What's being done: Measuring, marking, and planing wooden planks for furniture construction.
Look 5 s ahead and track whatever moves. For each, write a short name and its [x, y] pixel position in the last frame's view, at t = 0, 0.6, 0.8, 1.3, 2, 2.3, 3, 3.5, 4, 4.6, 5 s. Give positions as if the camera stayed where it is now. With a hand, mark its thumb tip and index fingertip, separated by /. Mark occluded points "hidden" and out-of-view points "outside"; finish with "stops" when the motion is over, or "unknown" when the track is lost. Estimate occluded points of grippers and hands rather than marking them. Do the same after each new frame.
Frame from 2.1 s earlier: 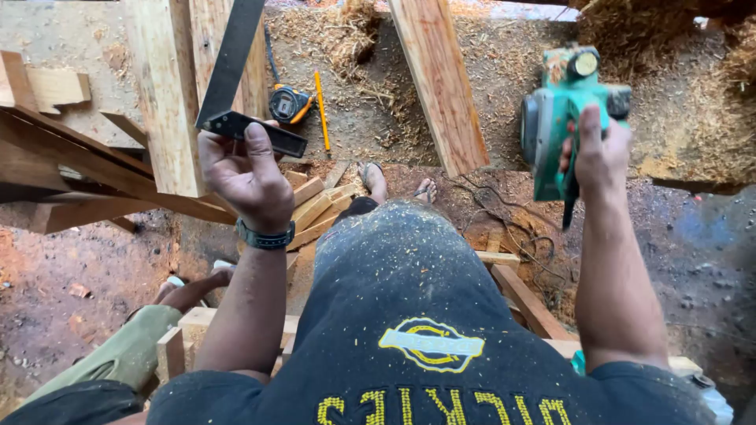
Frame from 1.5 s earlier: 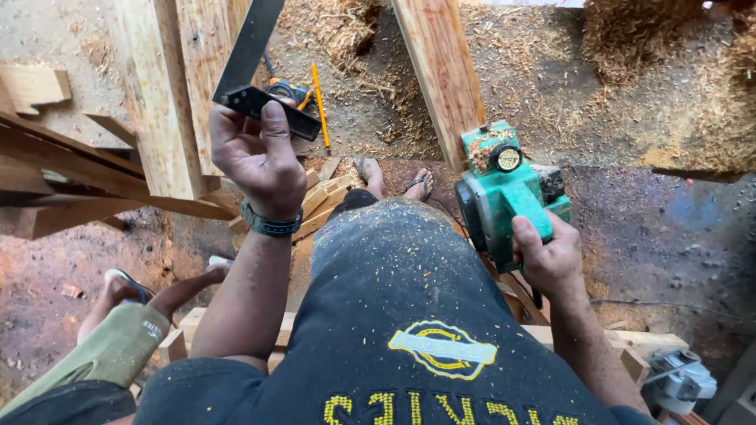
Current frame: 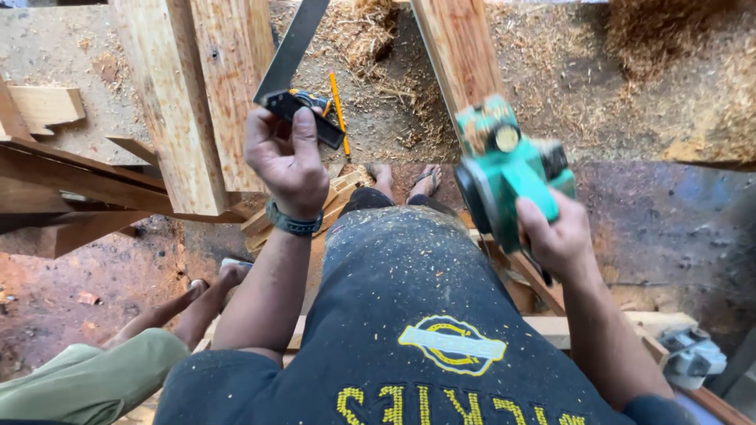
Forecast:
green electric hand planer: [508, 177] [505, 193] [503, 186] [490, 132] outside outside [587, 88] [594, 91] stops
metal try square with black handle: [287, 57] [279, 22] [264, 20] [225, 8] [167, 26] [170, 38] [230, 20] [282, 38] [412, 40] [545, 32] [541, 39]
thick smooth wooden beam: [458, 53] [458, 53] [458, 53] [458, 53] [458, 53] [458, 53] [458, 53] [458, 53] [487, 61] [514, 55] [510, 59]
left hand: [302, 113]/[293, 117] [305, 69]/[296, 81] [287, 74]/[277, 82] [252, 62]/[247, 67] [196, 97]/[196, 105] [194, 118]/[194, 129] [248, 103]/[237, 108] [292, 107]/[284, 113] [370, 120]/[362, 121] [436, 100]/[441, 89] [438, 104]/[443, 93]
right hand: [523, 202]/[526, 230] [512, 224]/[517, 244] [510, 214]/[513, 236] [496, 149]/[495, 191] outside outside [621, 67]/[600, 91] [575, 145]/[620, 114] [475, 175]/[526, 151] [455, 163]/[552, 121] [451, 167]/[549, 127]

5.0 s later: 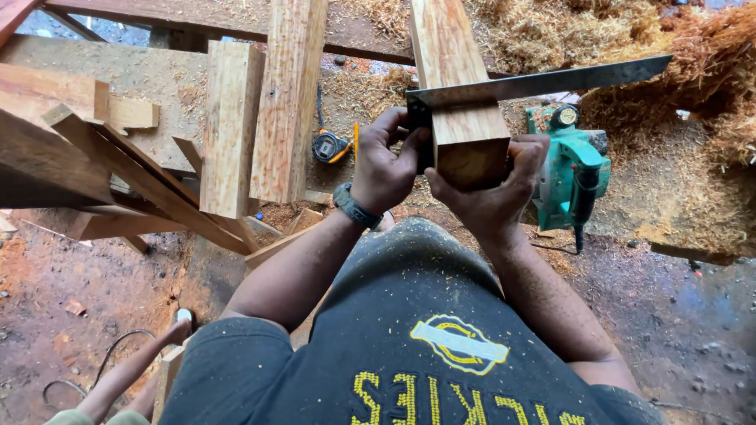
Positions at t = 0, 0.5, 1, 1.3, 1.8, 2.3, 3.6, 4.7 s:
green electric hand planer: [569, 169] [569, 169] [569, 169] [569, 169] [569, 169] [569, 169] [511, 199] [444, 19]
metal try square with black handle: [496, 90] [493, 72] [465, 4] outside outside outside [275, 70] [216, 65]
thick smooth wooden beam: [455, 73] [450, 54] [440, 26] outside outside [451, 42] [441, 61] [441, 61]
left hand: [423, 128]/[427, 120] [420, 104]/[424, 99] [411, 37]/[412, 32] [409, 17]/[412, 12] [408, 15]/[413, 7] [383, 28]/[379, 25] [278, 123]/[275, 126] [229, 127]/[226, 132]
right hand: [427, 173]/[501, 151] [430, 176]/[500, 150] [423, 178]/[499, 156] [425, 168]/[499, 148] [428, 166]/[507, 141] [460, 188]/[508, 169] [534, 208]/[516, 223] outside/[450, 19]

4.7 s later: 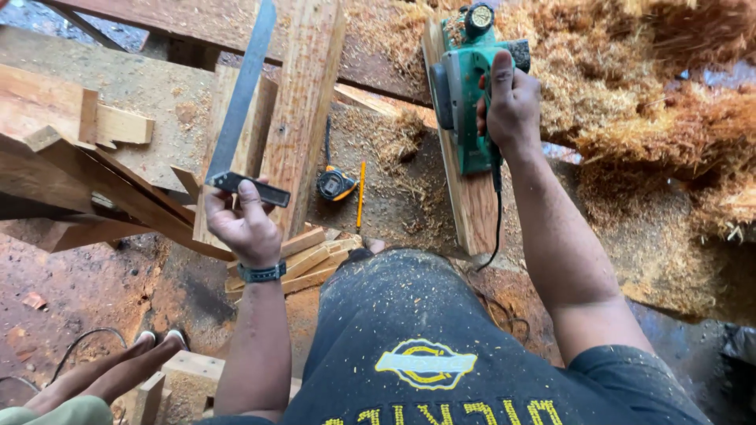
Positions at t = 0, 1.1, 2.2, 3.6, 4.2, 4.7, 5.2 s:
green electric hand planer: [472, 89] [571, 217] [575, 224] stops
metal try square with black handle: [236, 118] [317, 111] [366, 102] [485, 74] [482, 73] [521, 171] [517, 205]
thick smooth wooden beam: [470, 183] [470, 183] [499, 187] [540, 172] [523, 179] [522, 274] [516, 312]
left hand: [245, 183]/[240, 184] [307, 174]/[301, 176] [348, 146]/[343, 147] [436, 94]/[439, 89] [437, 93]/[437, 90] [447, 201]/[450, 194] [447, 245]/[448, 238]
right hand: [504, 55]/[481, 94] [603, 214]/[576, 243] [468, 253]/[520, 244] [470, 289]/[560, 286] [471, 290]/[558, 285] [466, 287]/[544, 289] [458, 309]/[536, 306]

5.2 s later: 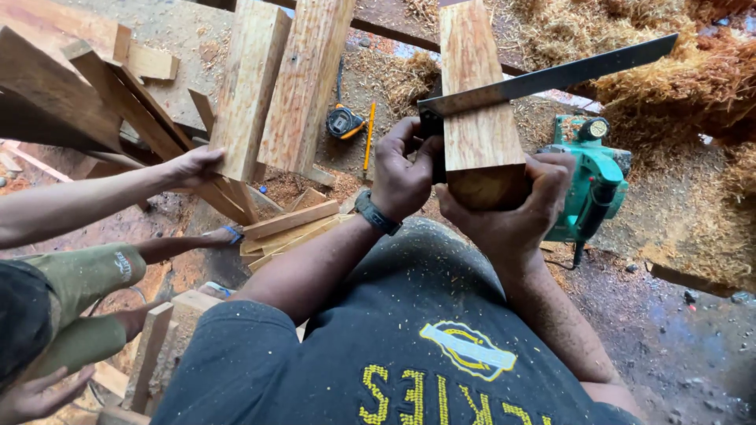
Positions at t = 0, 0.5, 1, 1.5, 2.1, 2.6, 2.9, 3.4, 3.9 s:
green electric hand planer: [587, 177] [587, 177] [587, 177] [587, 177] [578, 180] [530, 253] [504, 238] [494, 195] [511, 174]
metal try square with black handle: [510, 89] [546, 126] [561, 142] [374, 109] [396, 144] [391, 150] [388, 145] [369, 134] [369, 122]
thick smooth wooden beam: [478, 106] [486, 105] [498, 118] [485, 126] [480, 97] stops
left hand: [437, 138]/[439, 132] [452, 165]/[456, 157] [462, 174]/[468, 170] [361, 158]/[362, 160] [378, 194]/[374, 195] [381, 187]/[374, 187] [378, 179]/[372, 179] [359, 172]/[354, 172] [365, 155]/[358, 154]
right hand: [440, 188]/[520, 175] [456, 185]/[537, 174] [473, 195]/[553, 186] [478, 216]/[517, 198] [616, 167]/[588, 183] [555, 273]/[532, 284] [517, 262]/[502, 274] [506, 210]/[489, 233] [541, 189]/[516, 211]

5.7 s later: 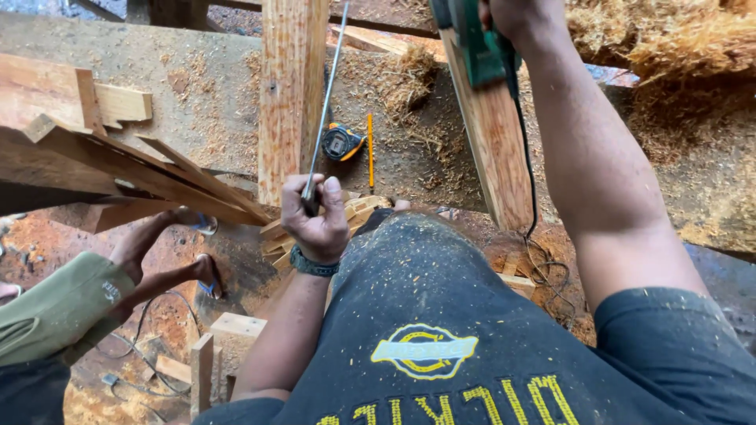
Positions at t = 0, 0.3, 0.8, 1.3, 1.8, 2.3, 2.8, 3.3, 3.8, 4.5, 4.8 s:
green electric hand planer: [472, 29] [523, 78] [602, 153] [621, 162] stops
metal try square with black handle: [324, 118] [302, 112] [257, 64] [347, 22] [426, 1] outside outside [544, 92] [577, 175] [593, 181] [462, 197]
thick smooth wooden beam: [493, 130] [493, 130] [493, 130] [496, 112] [493, 127] [494, 103] [488, 109] [502, 138] [514, 156] [522, 168] [546, 151]
left hand: [330, 180]/[322, 180] [305, 180]/[302, 169] [298, 107]/[297, 100] [360, 53]/[354, 46] outside outside [437, 11]/[441, 6] [450, 128]/[457, 122] [463, 213]/[475, 207] [469, 232]/[489, 194] [475, 214]/[469, 196]

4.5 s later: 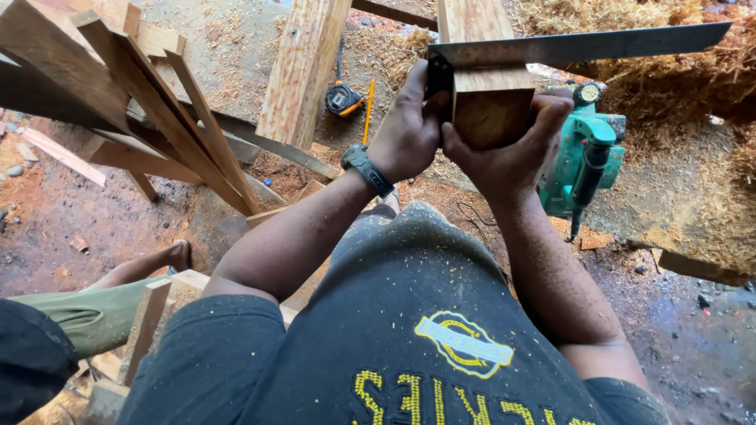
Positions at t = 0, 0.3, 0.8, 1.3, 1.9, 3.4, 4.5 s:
green electric hand planer: [585, 151] [585, 151] [585, 151] [585, 151] [585, 151] [514, 173] [493, 119]
metal try square with black handle: [537, 50] [425, 41] [384, 61] [344, 59] [299, 56] [293, 47] [285, 29]
thick smooth wooden beam: [484, 65] [505, 48] [512, 49] [511, 59] [479, 101] stops
left hand: [432, 112]/[452, 65] [434, 57]/[432, 48] [345, 36]/[348, 51] unknown
right hand: [450, 124]/[530, 107] [472, 106]/[554, 90] [475, 74]/[551, 56] [477, 98]/[544, 89] [566, 174]/[584, 171] [536, 168]/[512, 187] [502, 91]/[484, 126]

